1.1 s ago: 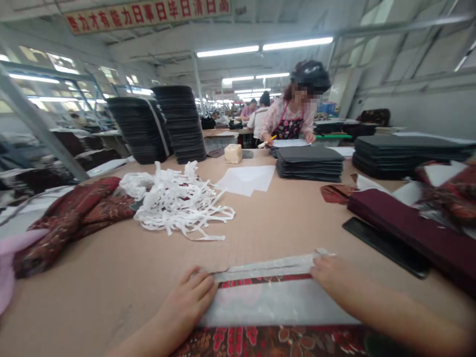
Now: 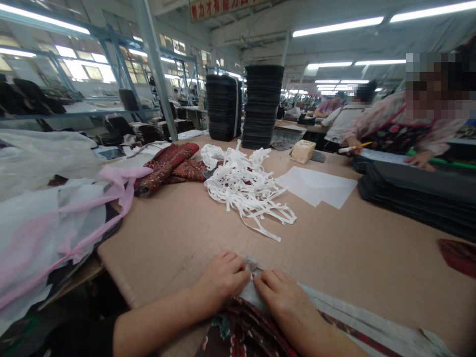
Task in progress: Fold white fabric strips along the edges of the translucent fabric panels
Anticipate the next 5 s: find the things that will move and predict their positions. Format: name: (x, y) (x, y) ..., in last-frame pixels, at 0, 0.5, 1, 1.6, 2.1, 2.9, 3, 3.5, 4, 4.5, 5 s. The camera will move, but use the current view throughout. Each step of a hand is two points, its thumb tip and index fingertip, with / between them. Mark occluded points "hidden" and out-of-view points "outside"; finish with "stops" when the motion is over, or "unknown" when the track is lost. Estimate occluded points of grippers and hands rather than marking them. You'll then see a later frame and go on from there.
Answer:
floral fabric with translucent backing panel: (279, 327) (273, 328) (271, 327) (278, 326) (283, 326) (281, 326) (302, 330) outside outside stops
left hand: (248, 276)/(247, 279) (247, 275)/(246, 280) (249, 280)/(248, 275) (246, 270)/(249, 265) (249, 286)/(251, 283) (251, 284)/(255, 283) (251, 283)/(259, 281) (293, 293)/(297, 309) outside outside outside
right hand: (261, 292)/(253, 285) (262, 288)/(255, 290) (266, 284)/(262, 288) (268, 273)/(257, 271) (257, 263)/(252, 269) (305, 328)/(285, 306) (344, 355)/(314, 321) outside outside outside outside

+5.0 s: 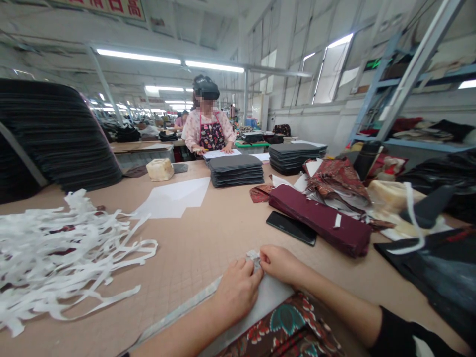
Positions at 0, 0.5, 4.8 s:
floral fabric with translucent backing panel: (264, 307) (241, 308) (132, 344)
left hand: (254, 285)/(263, 273) (226, 306)/(231, 301) (84, 271)/(79, 248)
right hand: (265, 261)/(263, 263) (261, 259)/(261, 258) (176, 187)/(175, 186)

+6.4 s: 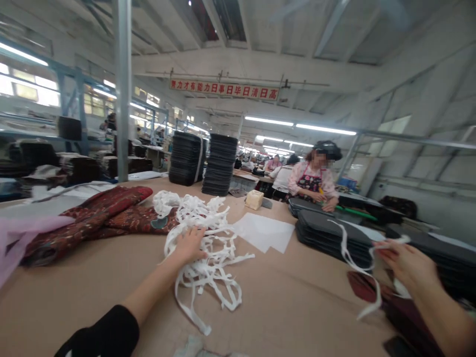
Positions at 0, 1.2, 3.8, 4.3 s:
floral fabric with translucent backing panel: (197, 349) (197, 349) outside outside
white fabric strip: hidden (323, 260) outside outside
left hand: (202, 255)/(204, 229) (307, 271)/(302, 279) outside outside

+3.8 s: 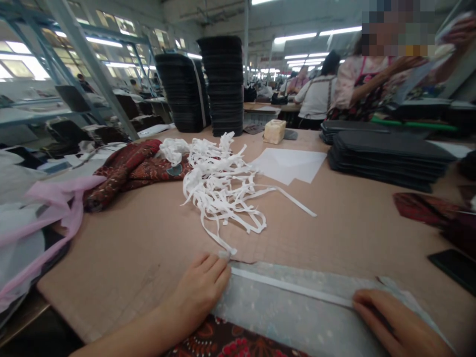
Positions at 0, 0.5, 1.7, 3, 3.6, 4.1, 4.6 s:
floral fabric with translucent backing panel: (290, 315) (287, 319) (318, 324) (342, 321) (353, 334) (351, 336) (297, 312)
white fabric strip: (290, 288) (291, 286) (323, 295) (350, 304) (309, 274) hidden hidden
left hand: (221, 279)/(229, 275) (229, 283)/(245, 277) (282, 295)/(306, 295) (321, 292)/(332, 292) (368, 302)/(375, 311) (359, 311)/(373, 311) (233, 276)/(255, 280)
right hand: (356, 308)/(352, 304) (357, 301)/(353, 308) (414, 320)/(410, 317) (454, 347)/(451, 353) (441, 328)/(425, 318) (428, 335)/(402, 322) (441, 348)/(394, 318)

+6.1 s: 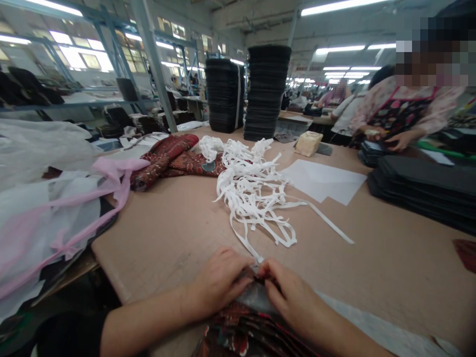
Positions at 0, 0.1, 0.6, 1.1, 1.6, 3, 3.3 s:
floral fabric with translucent backing panel: (271, 322) (268, 322) (272, 322) (272, 324) (286, 328) outside outside
left hand: (248, 279)/(253, 272) (250, 278)/(252, 265) (250, 292)/(252, 287) (250, 294)/(253, 288) (248, 291)/(260, 282) outside outside
right hand: (268, 284)/(260, 284) (268, 275)/(257, 275) (258, 266)/(255, 275) (254, 257)/(250, 263) (297, 326)/(281, 303) outside outside

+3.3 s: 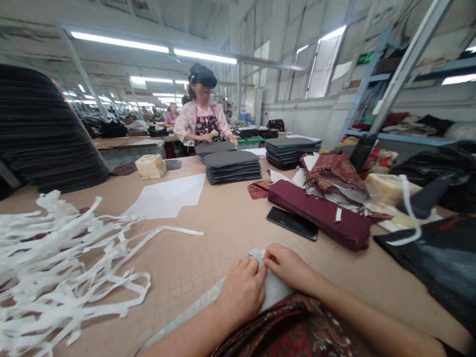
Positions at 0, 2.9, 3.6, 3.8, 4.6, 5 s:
floral fabric with translucent backing panel: (271, 309) outside outside outside outside outside
white fabric strip: (162, 228) (154, 252) outside (179, 354) (192, 328) (193, 330)
left hand: (261, 281)/(266, 270) (116, 273)/(129, 266) outside outside outside outside
right hand: (271, 260)/(268, 265) (149, 264)/(155, 269) unknown

